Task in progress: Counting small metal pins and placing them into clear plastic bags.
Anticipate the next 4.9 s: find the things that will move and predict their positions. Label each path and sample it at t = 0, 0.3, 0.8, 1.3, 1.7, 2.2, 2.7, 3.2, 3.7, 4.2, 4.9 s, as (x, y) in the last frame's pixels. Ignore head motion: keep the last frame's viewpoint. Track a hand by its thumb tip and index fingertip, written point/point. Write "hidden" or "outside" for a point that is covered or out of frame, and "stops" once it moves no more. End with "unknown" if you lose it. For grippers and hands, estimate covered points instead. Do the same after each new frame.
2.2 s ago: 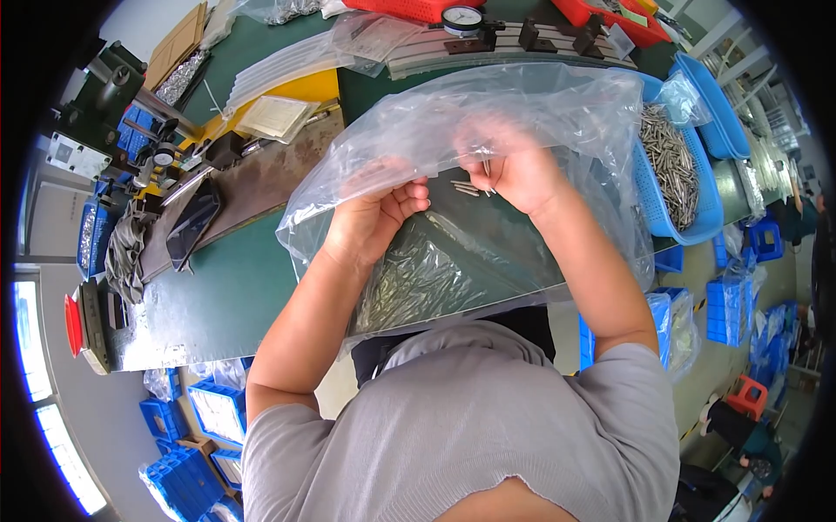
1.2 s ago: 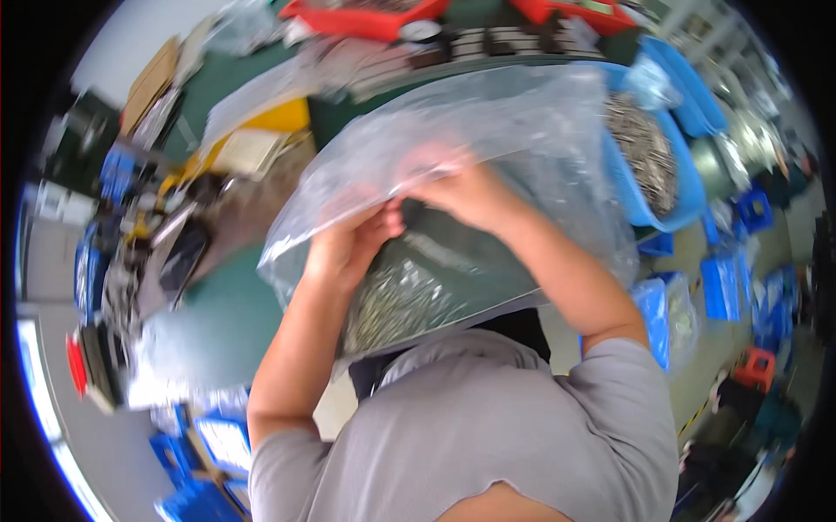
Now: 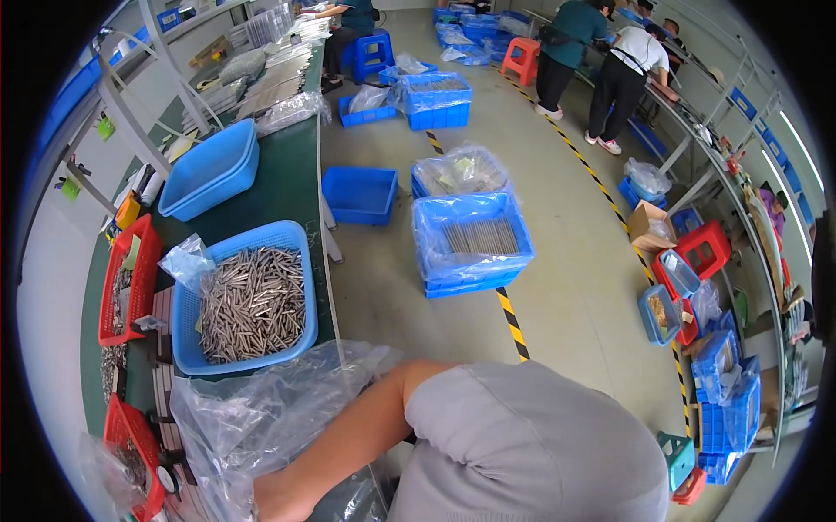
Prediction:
large clear plastic bag: (268, 437) (265, 432) (264, 434) (257, 430) (261, 435) (268, 444) (272, 451) (294, 469) (303, 510) (291, 464) (285, 464)
right hand: outside/(282, 513) (300, 516)/(290, 509) outside outside outside outside outside outside (273, 499)/(267, 493) (278, 511)/(276, 508) (273, 508)/(271, 503)

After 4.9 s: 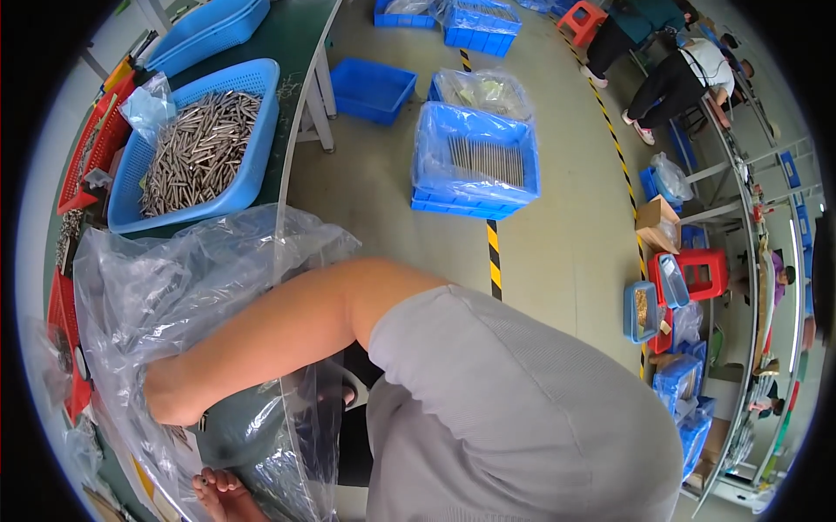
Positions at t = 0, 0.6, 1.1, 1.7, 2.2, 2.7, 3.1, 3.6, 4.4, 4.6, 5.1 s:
large clear plastic bag: (202, 359) (201, 358) (199, 358) (202, 362) (203, 403) (206, 441) (210, 447) stops
small bunch of metal pins: hidden hidden (196, 471) (200, 485) (200, 478) (200, 470) (183, 422) (200, 410) (204, 458) (210, 469) (201, 435)
left hand: (206, 491)/(203, 483) (207, 490)/(204, 483) (204, 490)/(196, 471) (204, 492)/(193, 469) (208, 482)/(203, 470) (204, 478)/(200, 466) (205, 477)/(203, 469) (203, 476)/(205, 468) (203, 474)/(205, 466) (209, 475)/(210, 468) (204, 475)/(203, 464)
right hand: (183, 411)/(183, 404) (194, 420)/(193, 413) (189, 468)/(196, 473) (190, 478)/(193, 478) (203, 469)/(206, 465) (192, 454)/(191, 453) (167, 417)/(167, 413) (191, 400)/(184, 399) (202, 442)/(201, 439) (206, 455)/(207, 453) (174, 438)/(176, 436)

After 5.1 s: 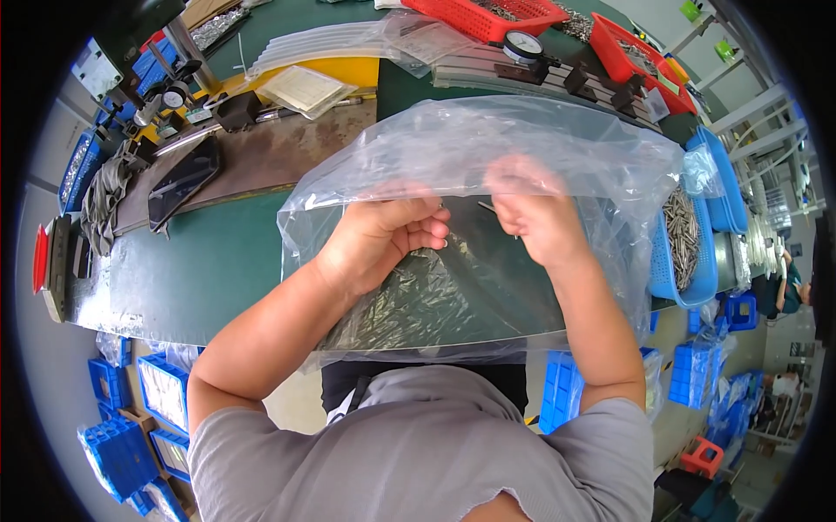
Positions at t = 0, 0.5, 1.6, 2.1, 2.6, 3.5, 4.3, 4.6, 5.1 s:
large clear plastic bag: (475, 224) (474, 225) (481, 226) (498, 230) (532, 238) (520, 233) (475, 235) (520, 225) (520, 224)
small bunch of metal pins: (483, 212) (505, 206) (460, 220) (508, 222) (567, 225) (543, 221) (473, 237) stops
left hand: (433, 199)/(440, 200) (431, 201)/(438, 203) (443, 211)/(448, 213) (435, 200)/(443, 204) (427, 198)/(431, 201) (430, 195)/(436, 196) (434, 197)/(441, 201) (414, 195)/(420, 195) (407, 189)/(411, 188)
right hand: (501, 183)/(491, 179) (509, 212)/(508, 200) (473, 217)/(473, 217) (458, 210)/(456, 208) (621, 245)/(626, 236) (556, 240)/(555, 221) (535, 198)/(526, 182) (485, 194)/(482, 183) (453, 199)/(457, 186)

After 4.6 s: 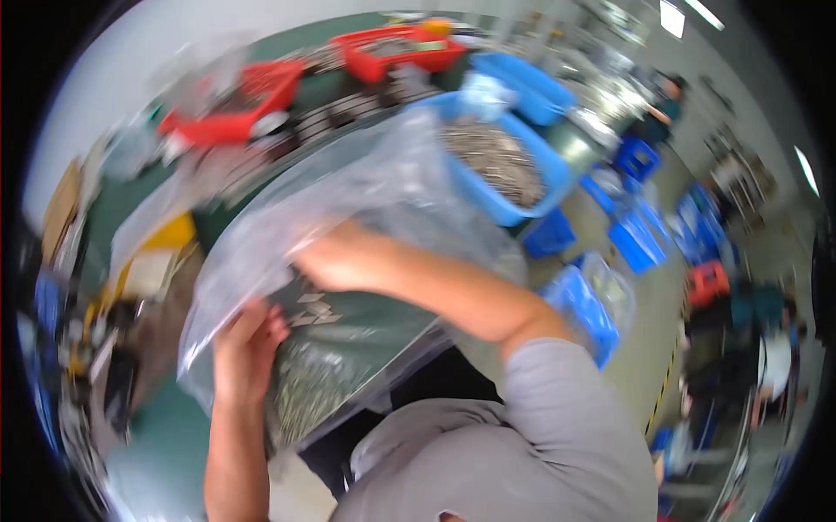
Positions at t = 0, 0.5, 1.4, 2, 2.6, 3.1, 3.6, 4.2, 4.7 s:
left hand: (254, 306)/(260, 302) (245, 306)/(249, 303) (230, 311)/(240, 298) (227, 312)/(236, 299) (231, 313)/(235, 304) (237, 311)/(243, 300) (242, 313)/(249, 301) (231, 312)/(239, 302) (230, 312)/(238, 301)
right hand: (310, 263)/(302, 256) (291, 284)/(287, 272) (251, 310)/(251, 304) (251, 291)/(251, 287) (304, 290)/(298, 275) (304, 289)/(300, 276) (318, 283)/(316, 278) (258, 294)/(253, 294) (258, 296)/(257, 297)

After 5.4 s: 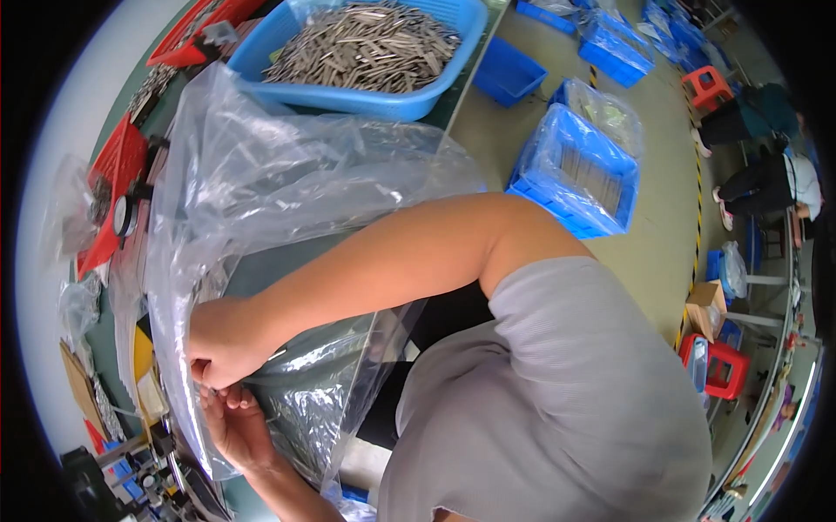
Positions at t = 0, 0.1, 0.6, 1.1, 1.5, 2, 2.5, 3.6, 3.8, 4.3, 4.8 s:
large clear plastic bag: (287, 261) (268, 277) (249, 323) (251, 330) (251, 345) (248, 351) stops
left hand: (209, 400)/(207, 380) (208, 409)/(206, 389) (222, 396)/(223, 384) (221, 386)/(222, 373) (213, 387)/(214, 375) (215, 385)/(217, 376) (221, 385)/(222, 376) (217, 386)/(216, 375) (219, 385)/(219, 375) (222, 383)/(224, 375) (215, 387)/(216, 375)
right hand: (215, 380)/(214, 380) (211, 388)/(211, 386) (226, 379)/(223, 376) (228, 364)/(225, 362) (193, 324)/(197, 325) (221, 348)/(215, 343) (220, 374)/(219, 368) (232, 326)/(230, 312) (208, 342)/(207, 333) (224, 381)/(223, 370) (189, 300)/(192, 308)

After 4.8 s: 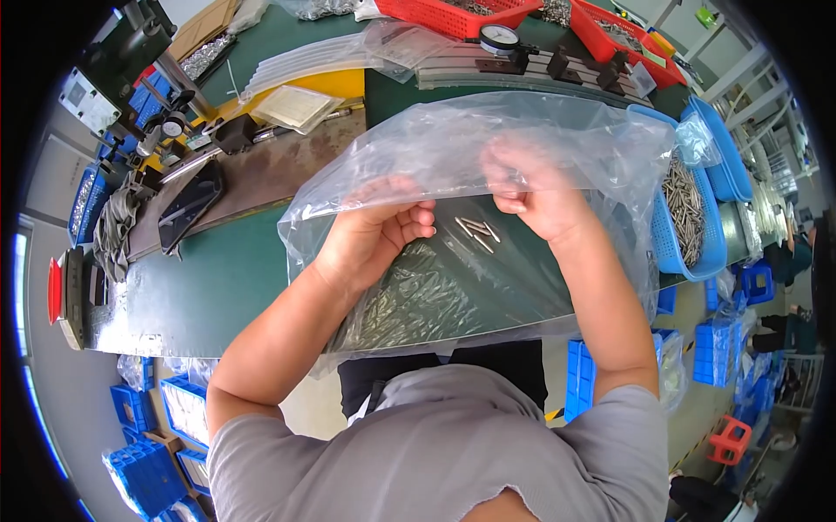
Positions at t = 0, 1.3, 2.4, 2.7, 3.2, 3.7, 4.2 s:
small bunch of metal pins: (477, 232) (477, 232) (463, 207) (450, 198) (446, 198) (434, 202) (513, 183)
right hand: (511, 149)/(493, 150) (443, 203)/(439, 199) (469, 193)/(468, 184) (468, 187)/(463, 175) (460, 190)/(458, 176) (444, 206)/(443, 196) (512, 140)/(501, 138)

